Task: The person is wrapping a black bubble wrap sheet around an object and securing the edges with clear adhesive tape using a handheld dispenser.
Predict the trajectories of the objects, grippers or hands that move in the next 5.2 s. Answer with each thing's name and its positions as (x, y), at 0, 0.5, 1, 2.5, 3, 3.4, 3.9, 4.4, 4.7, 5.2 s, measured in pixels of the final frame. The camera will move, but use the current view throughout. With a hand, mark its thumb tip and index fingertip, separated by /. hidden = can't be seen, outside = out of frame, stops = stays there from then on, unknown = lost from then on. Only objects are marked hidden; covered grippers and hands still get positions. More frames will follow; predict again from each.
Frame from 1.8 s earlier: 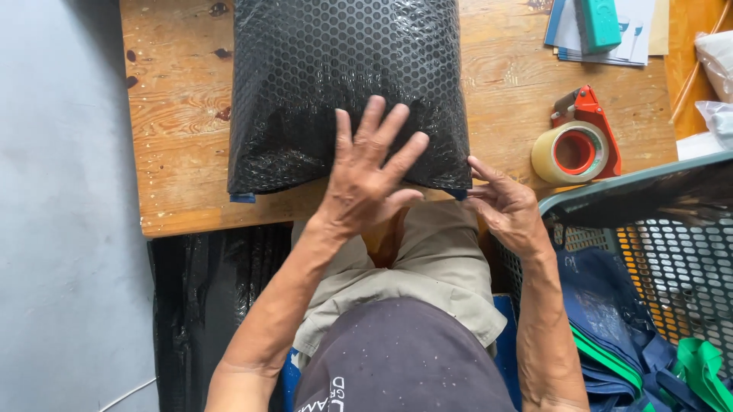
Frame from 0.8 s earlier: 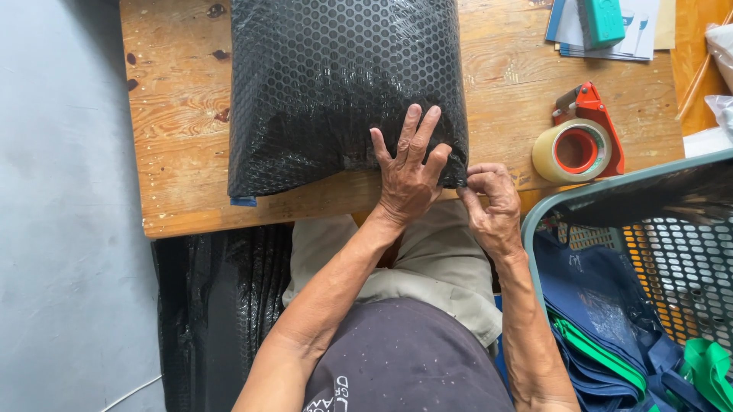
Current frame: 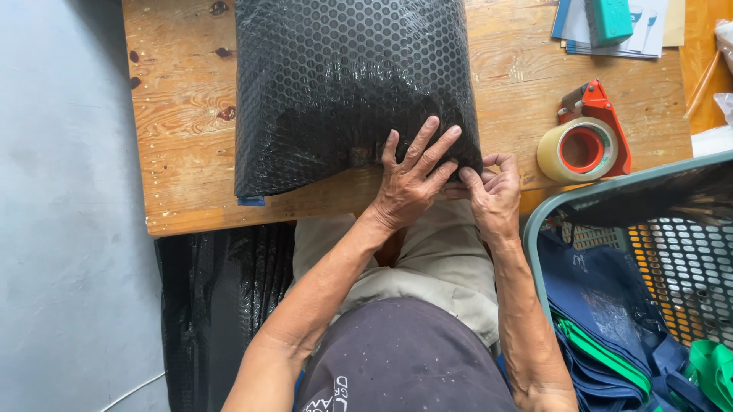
red tape dispenser with clear tape roll: (586, 137) (586, 137) (583, 135) (468, 215) (473, 224) (471, 229) (471, 228) (462, 239) (463, 235) (460, 241)
strip of clear tape: hidden hidden hidden (418, 189) (415, 195) (412, 197) (414, 201) (405, 207) (407, 210) (409, 219)
left hand: (444, 167)/(456, 164) (455, 165)/(458, 163) (454, 156)/(450, 170) (414, 175)/(399, 156) (394, 169)/(379, 151) (388, 168)/(371, 150) (393, 177)/(377, 156) (378, 179)/(363, 161) (379, 190)/(368, 169) (386, 200)/(377, 176)
right hand: (468, 171)/(483, 160) (495, 178)/(510, 147) (594, 137)/(606, 114) (500, 209)/(458, 183) (513, 223)/(467, 194) (512, 227)/(462, 201) (503, 228)/(461, 198) (495, 236)/(451, 212) (493, 242)/(455, 209) (490, 248)/(452, 214)

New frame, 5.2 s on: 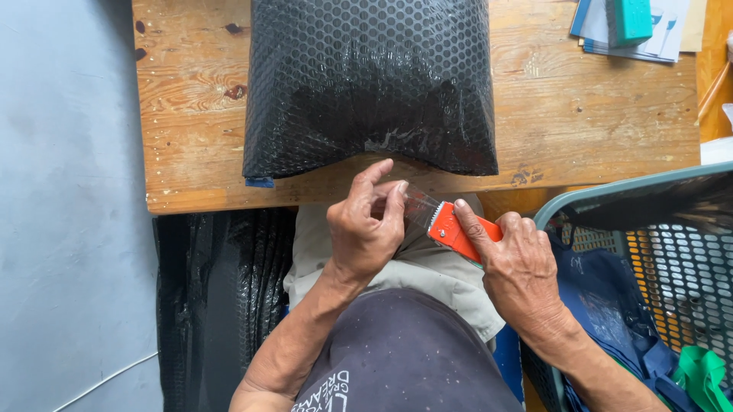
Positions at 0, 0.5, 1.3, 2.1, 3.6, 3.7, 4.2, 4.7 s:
red tape dispenser with clear tape roll: (467, 232) (430, 216) (516, 206) (635, 117) stops
strip of clear tape: (418, 207) (439, 202) (480, 192) (466, 189) (542, 242) (568, 228) (586, 213) (578, 211)
left hand: (397, 185)/(391, 161) (453, 223)/(468, 197) (467, 180)/(458, 137) (391, 165)/(425, 165) (475, 159)/(502, 130) (480, 170)/(504, 130) (474, 163)/(502, 133) (482, 158)/(474, 167)
right hand: (496, 242)/(461, 205) (460, 231)/(461, 222) (499, 234)/(528, 158) (490, 201)/(535, 164) (570, 247)/(494, 196) (582, 250)/(506, 181) (588, 232)/(517, 166) (568, 235)/(490, 175)

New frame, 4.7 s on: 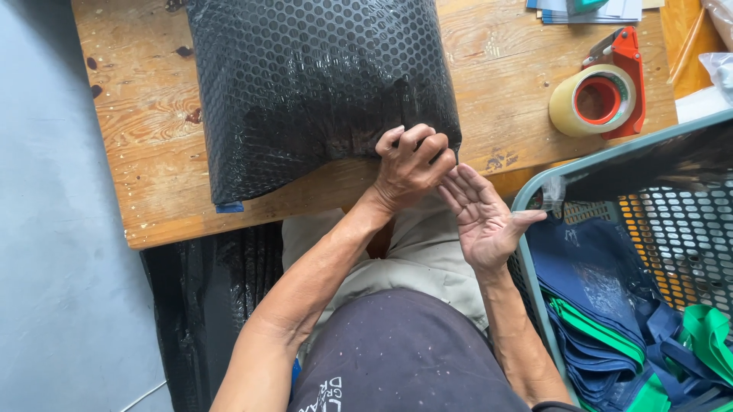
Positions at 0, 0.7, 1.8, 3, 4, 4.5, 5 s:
strip of clear tape: (552, 195) (529, 182) (489, 174) (446, 165) (446, 165) (450, 161) (441, 163)
left hand: (450, 152)/(444, 161) (437, 165)/(441, 160) (438, 162)/(435, 165) (444, 160)/(433, 162) (435, 162)/(440, 156) (430, 158)/(442, 147) (431, 154)/(440, 138)
right hand: (545, 221)/(462, 167) (537, 204)/(472, 173) (503, 192)/(482, 175) (449, 171)/(451, 152) (464, 166)/(444, 147) (455, 163)/(458, 152) (449, 158)/(449, 155)

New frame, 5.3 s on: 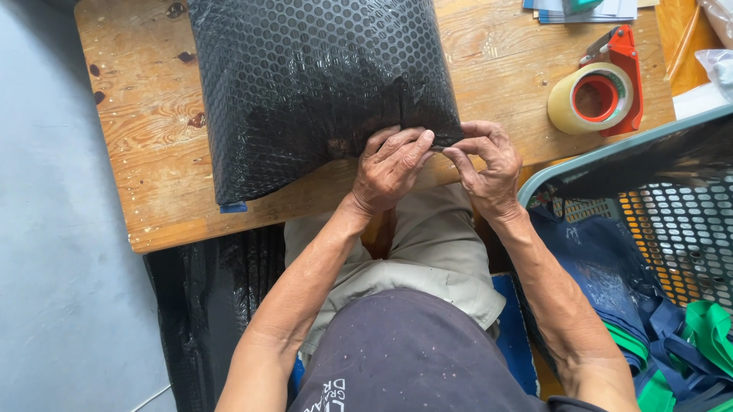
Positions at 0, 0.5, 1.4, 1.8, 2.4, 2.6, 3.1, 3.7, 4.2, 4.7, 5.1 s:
black bubble-wrapped package: (324, 82) (321, 81) (310, 78) (310, 81) (317, 80) (317, 79) (320, 79) (321, 77) (326, 78) (328, 79) (335, 78)
strip of clear tape: (439, 150) (437, 141) (424, 143) (412, 159) (431, 143) (431, 138) (429, 137) (433, 135) (439, 138) (445, 139) (445, 134)
left hand: (432, 149)/(435, 134) (421, 144)/(422, 128) (420, 132)/(407, 118) (406, 168)/(393, 170) (428, 133)/(410, 141) (427, 133)/(410, 143) (426, 130)/(414, 136) (428, 134)/(411, 135) (437, 118)/(414, 124) (445, 112)/(418, 120) (445, 125)/(419, 127)
right hand: (446, 146)/(454, 146) (435, 141)/(470, 110) (440, 138)/(440, 142) (418, 158)/(429, 135) (435, 139)/(445, 131) (434, 131)/(447, 121) (426, 139)/(440, 127) (443, 128)/(447, 124) (445, 134)/(455, 127) (453, 118)/(457, 125) (452, 121)/(464, 115)

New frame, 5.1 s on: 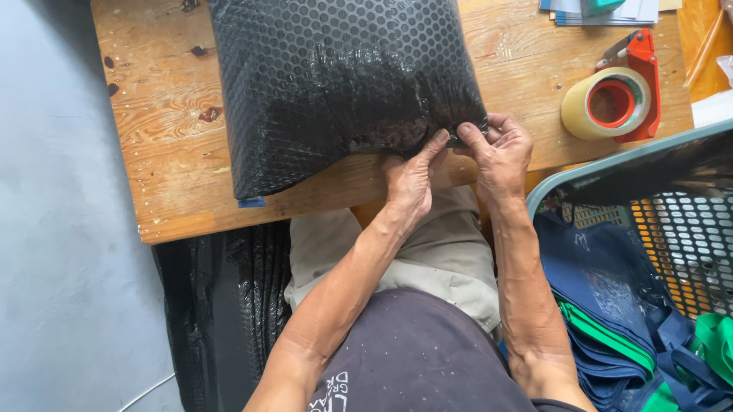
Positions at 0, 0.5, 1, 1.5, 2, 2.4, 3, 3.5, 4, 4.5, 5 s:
black bubble-wrapped package: (347, 77) (372, 76) (359, 80) (354, 81) (353, 82) (355, 81) (357, 82) (355, 83) (350, 82) (351, 82) (371, 73)
left hand: (456, 128)/(429, 128) (329, 216)/(298, 180) (295, 215)/(262, 174) (285, 187)/(270, 181) (278, 181)/(268, 203) (288, 185)/(260, 183) (274, 182)/(265, 188) (280, 185)/(273, 191) (271, 179)/(273, 202) (275, 176)/(246, 155) (306, 175)/(299, 158)
right hand: (463, 123)/(476, 118) (478, 125)/(531, 108) (300, 185)/(281, 146) (299, 193)/(277, 152) (272, 178)/(284, 155) (283, 185)/(287, 149) (292, 171)/(293, 151) (292, 167)/(291, 149) (274, 201)/(286, 149) (286, 173)/(292, 146) (339, 188)/(312, 144)

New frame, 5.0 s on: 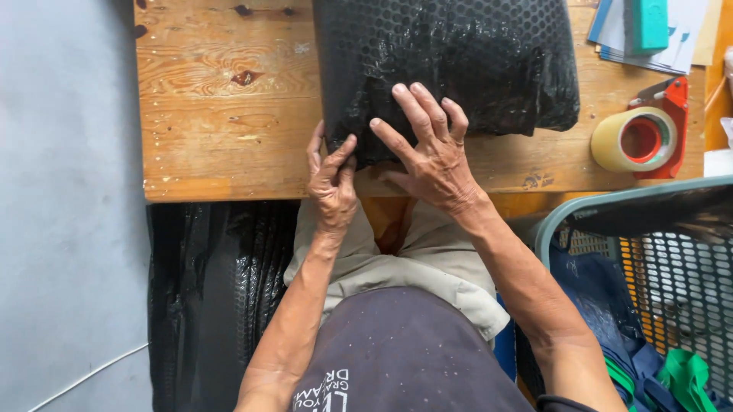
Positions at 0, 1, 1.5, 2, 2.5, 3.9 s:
left hand: (351, 155)/(352, 135) (355, 161)/(352, 148) (352, 157)/(347, 153) (345, 157)/(338, 159) (344, 153)/(335, 156) (335, 152)/(317, 133)
right hand: (379, 174)/(372, 123) (363, 148)/(370, 129) (360, 152)/(374, 138) stops

